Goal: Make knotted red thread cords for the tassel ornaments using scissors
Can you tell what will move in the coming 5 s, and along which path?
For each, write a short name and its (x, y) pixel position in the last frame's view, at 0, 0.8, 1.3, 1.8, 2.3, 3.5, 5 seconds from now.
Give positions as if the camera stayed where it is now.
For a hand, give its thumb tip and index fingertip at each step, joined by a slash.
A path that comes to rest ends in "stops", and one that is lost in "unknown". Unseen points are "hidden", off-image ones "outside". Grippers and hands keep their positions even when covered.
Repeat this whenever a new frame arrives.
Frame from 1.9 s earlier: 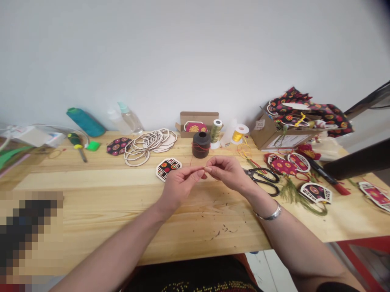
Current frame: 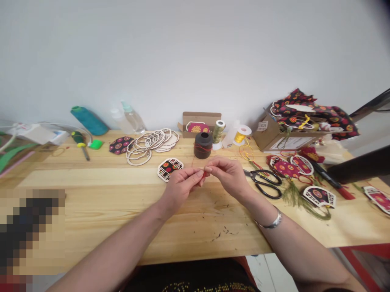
red thread cord: (204, 173) (215, 172) (226, 173) (222, 174) (199, 190) (202, 190) (200, 187)
left hand: (204, 172)/(207, 179) (215, 181)/(207, 192) (219, 196)/(214, 206) (203, 174)/(208, 174) (206, 171)/(209, 177) (200, 175)/(205, 178) (199, 174)/(203, 176)
right hand: (204, 167)/(206, 172) (229, 145)/(228, 151) (248, 135)/(249, 144) (223, 156)/(226, 163) (202, 161)/(205, 169) (202, 167)/(204, 174) (196, 172)/(196, 172)

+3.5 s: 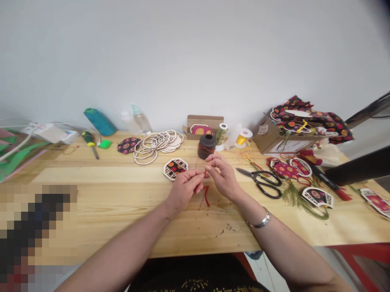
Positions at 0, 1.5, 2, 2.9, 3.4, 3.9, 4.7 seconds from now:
red thread cord: (206, 188) (205, 184) (204, 185) (205, 181) (215, 193) (213, 189) (214, 207)
left hand: (205, 173)/(209, 177) (204, 172)/(208, 175) (204, 173)/(208, 178) (208, 167)/(210, 170) (216, 207)/(214, 214) (196, 162)/(198, 168) (213, 239)/(223, 234)
right hand: (207, 166)/(208, 173) (201, 171)/(201, 170) (201, 169)/(201, 172) (206, 163)/(206, 169) (218, 162)/(215, 165) (205, 175)/(204, 180) (205, 179)/(204, 183)

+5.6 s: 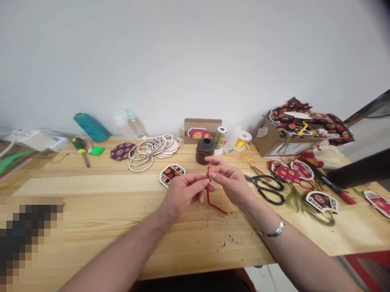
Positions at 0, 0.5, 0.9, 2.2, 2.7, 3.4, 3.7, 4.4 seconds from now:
red thread cord: (208, 194) (213, 189) (205, 193) (204, 195) (200, 196) (202, 201) stops
left hand: (212, 181)/(213, 182) (207, 176)/(211, 177) (208, 176)/(209, 179) (205, 174)/(202, 175) (200, 169)/(197, 171) (207, 176)/(204, 177) stops
right hand: (210, 173)/(210, 179) (209, 172)/(209, 175) (206, 173)/(205, 176) (203, 182)/(199, 186) (210, 211)/(202, 222) (205, 180)/(201, 184) (205, 180)/(202, 188) (206, 182)/(204, 190)

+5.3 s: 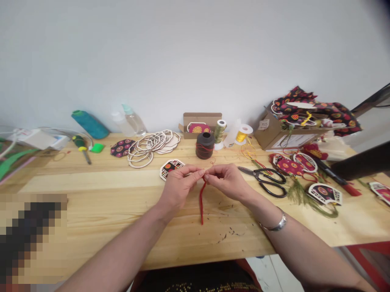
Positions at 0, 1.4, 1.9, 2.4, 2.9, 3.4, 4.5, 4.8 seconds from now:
red thread cord: (201, 195) (202, 186) (203, 187) (203, 187) (205, 173) (202, 176) (196, 186) (196, 186)
left hand: (208, 171)/(204, 173) (200, 165)/(198, 166) (204, 170)/(203, 169) (202, 168)/(201, 168) (194, 161)/(189, 165) (195, 161)/(191, 166) (205, 168)/(204, 169) (206, 170)/(204, 170)
right hand: (204, 176)/(202, 182) (204, 171)/(203, 168) (206, 174)/(203, 177) (208, 177)/(204, 179) (213, 174)/(210, 176) (222, 156)/(221, 158) (202, 176)/(199, 174) (202, 175)/(201, 177)

